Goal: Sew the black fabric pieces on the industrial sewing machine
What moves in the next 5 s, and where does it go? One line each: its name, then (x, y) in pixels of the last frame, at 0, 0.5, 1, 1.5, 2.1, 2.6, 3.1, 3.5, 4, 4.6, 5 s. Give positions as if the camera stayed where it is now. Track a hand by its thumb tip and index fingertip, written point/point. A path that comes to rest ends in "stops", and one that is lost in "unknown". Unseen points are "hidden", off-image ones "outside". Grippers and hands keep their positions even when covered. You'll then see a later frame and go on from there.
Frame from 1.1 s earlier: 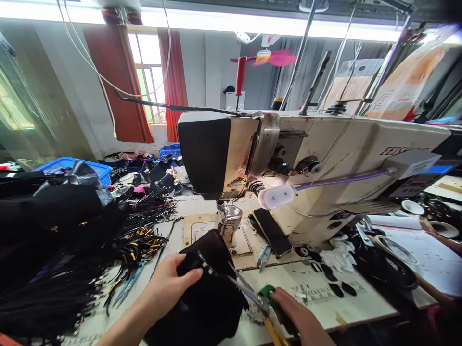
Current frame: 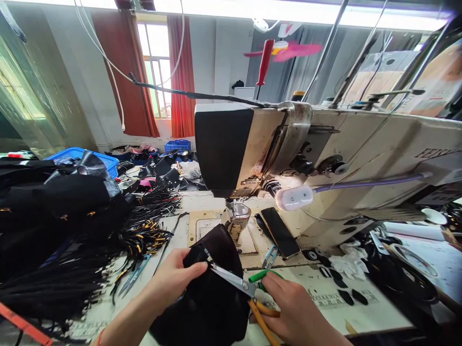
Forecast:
black fabric bag with buckle: (208, 290) (210, 289) (210, 290) (210, 286) (216, 282) (217, 281) (216, 283) (216, 282) (217, 288) (219, 298) (217, 300)
scissors with green and yellow handles: (250, 289) (252, 293) (250, 287) (253, 285) (246, 278) (246, 276) (247, 278) (249, 282) (274, 268) (280, 276) (280, 276)
left hand: (210, 264)/(206, 270) (215, 264)/(207, 272) (214, 264)/(208, 270) (211, 261)/(209, 264) (215, 262)/(212, 267) (218, 261)/(215, 267) (220, 260)/(215, 269) (219, 260)/(215, 266) (215, 276)/(208, 278) (218, 289)/(216, 294) (219, 287)/(218, 295)
right hand: (264, 302)/(261, 296) (253, 319)/(263, 306) (250, 308)/(260, 295) (248, 300)/(262, 297) (245, 298)/(258, 286) (247, 286)/(257, 281) (245, 296)/(257, 288) (247, 297)/(257, 292) (278, 288)/(285, 281) (227, 288)/(226, 290) (235, 288)/(233, 290)

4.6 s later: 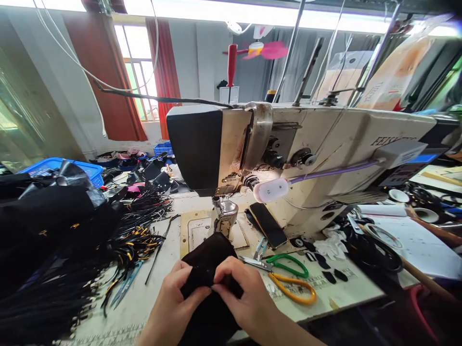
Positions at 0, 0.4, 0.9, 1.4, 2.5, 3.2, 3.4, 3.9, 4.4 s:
black fabric bag with buckle: (209, 293) (207, 296) (207, 292) (205, 290) (201, 276) (205, 276) (205, 276) (204, 272) (209, 274)
scissors with green and yellow handles: (270, 268) (270, 268) (270, 268) (270, 268) hidden (247, 291) (245, 290) (241, 277) (245, 274)
left hand: (208, 285)/(207, 290) (210, 283)/(209, 291) (211, 276)/(209, 282) (210, 273)/(209, 277) (196, 261)/(195, 267) (200, 258)/(199, 262) (200, 259)/(199, 264) (199, 260)/(201, 262) (203, 261)/(202, 267)
right hand: (216, 283)/(215, 285) (223, 282)/(221, 284) (221, 273)/(223, 282) (222, 269)/(223, 271) unknown

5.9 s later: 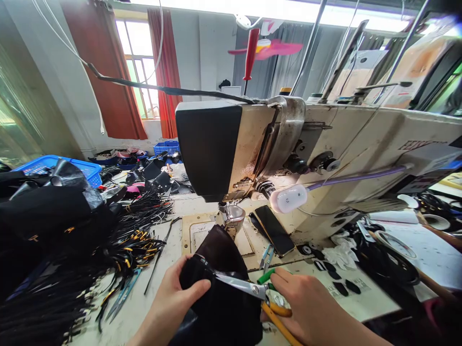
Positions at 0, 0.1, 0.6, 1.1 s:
left hand: (211, 279)/(206, 265) (213, 284)/(205, 261) (213, 284)/(207, 265) (218, 286)/(210, 266)
right hand: (262, 312)/(275, 299) (263, 317)/(277, 305) (259, 315)/(271, 300) (258, 322)/(277, 318)

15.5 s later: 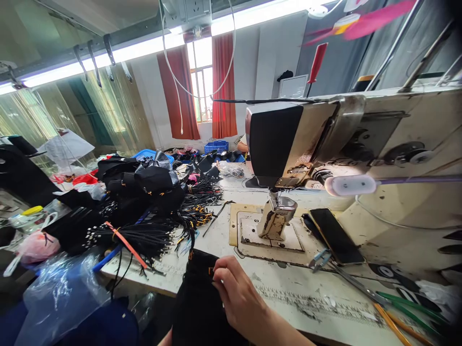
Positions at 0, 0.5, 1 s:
right hand: (221, 280)/(216, 287) (225, 260)/(223, 260) (203, 288)/(214, 282)

